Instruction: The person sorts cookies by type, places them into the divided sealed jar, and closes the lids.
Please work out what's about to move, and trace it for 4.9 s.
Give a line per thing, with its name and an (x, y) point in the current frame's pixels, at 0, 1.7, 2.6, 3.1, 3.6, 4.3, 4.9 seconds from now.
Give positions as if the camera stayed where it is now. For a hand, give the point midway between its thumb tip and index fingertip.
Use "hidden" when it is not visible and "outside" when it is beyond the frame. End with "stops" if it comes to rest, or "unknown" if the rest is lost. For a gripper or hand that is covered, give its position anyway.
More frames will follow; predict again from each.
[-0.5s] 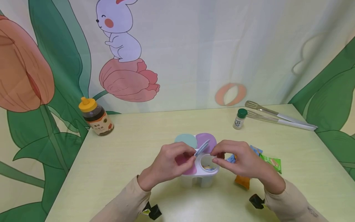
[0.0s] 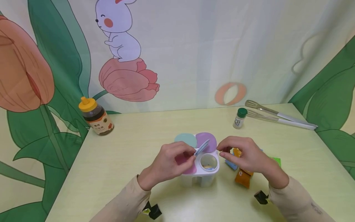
blue cookie packet: (232, 164) (232, 164) (231, 162) (232, 162) (231, 161) (227, 159) (227, 156)
right hand: (216, 150) (222, 153) (224, 158) (225, 159) (225, 157) (224, 155) (225, 153)

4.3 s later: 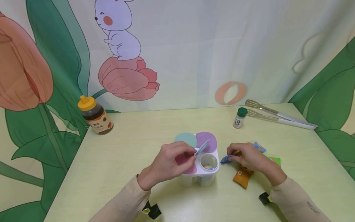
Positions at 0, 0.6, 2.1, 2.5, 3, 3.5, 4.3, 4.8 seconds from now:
blue cookie packet: (228, 159) (228, 156) (231, 152) (230, 150) (229, 148) (226, 149) (220, 151) (215, 153)
right hand: (224, 154) (224, 152) (229, 147) (229, 146) (229, 144) (226, 146) (221, 146) (217, 148)

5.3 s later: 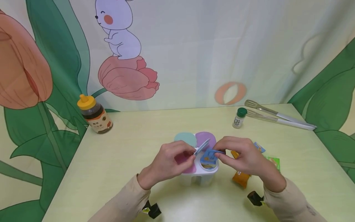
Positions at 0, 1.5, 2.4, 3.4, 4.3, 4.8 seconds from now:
blue cookie packet: (211, 157) (207, 162) stops
right hand: (212, 151) (209, 159) (213, 156) (231, 139) (241, 137) (245, 140)

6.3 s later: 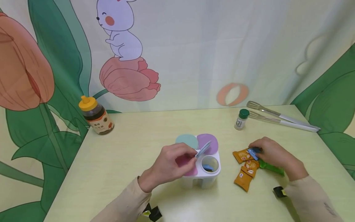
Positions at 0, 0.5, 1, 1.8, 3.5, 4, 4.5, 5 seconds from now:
blue cookie packet: (255, 152) (255, 153) (257, 153) (261, 150) (249, 145) (245, 146) (242, 147) (239, 148)
right hand: (246, 148) (246, 149) (248, 149) (254, 148) (244, 143) (242, 143) (240, 143) (239, 145)

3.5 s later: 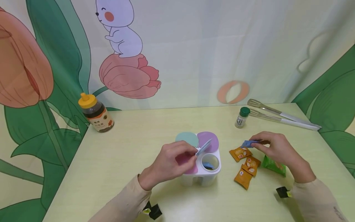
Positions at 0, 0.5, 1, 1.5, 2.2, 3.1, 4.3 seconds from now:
blue cookie packet: (250, 144) (246, 145) (243, 145) (241, 147) (239, 147) (234, 148) (216, 155)
right hand: (245, 141) (243, 142) (241, 142) (240, 144) (237, 144) (233, 145) (215, 151)

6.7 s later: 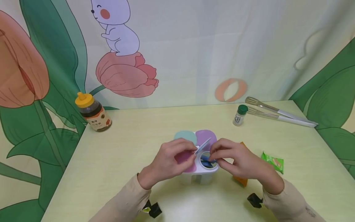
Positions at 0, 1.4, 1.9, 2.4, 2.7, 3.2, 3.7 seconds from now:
light blue jar lid: (204, 146) (211, 157) (210, 160) stops
left hand: (195, 150) (202, 160) (202, 162) (208, 163) (209, 165) (208, 167) (206, 167)
right hand: (211, 157) (210, 160) (205, 161) stops

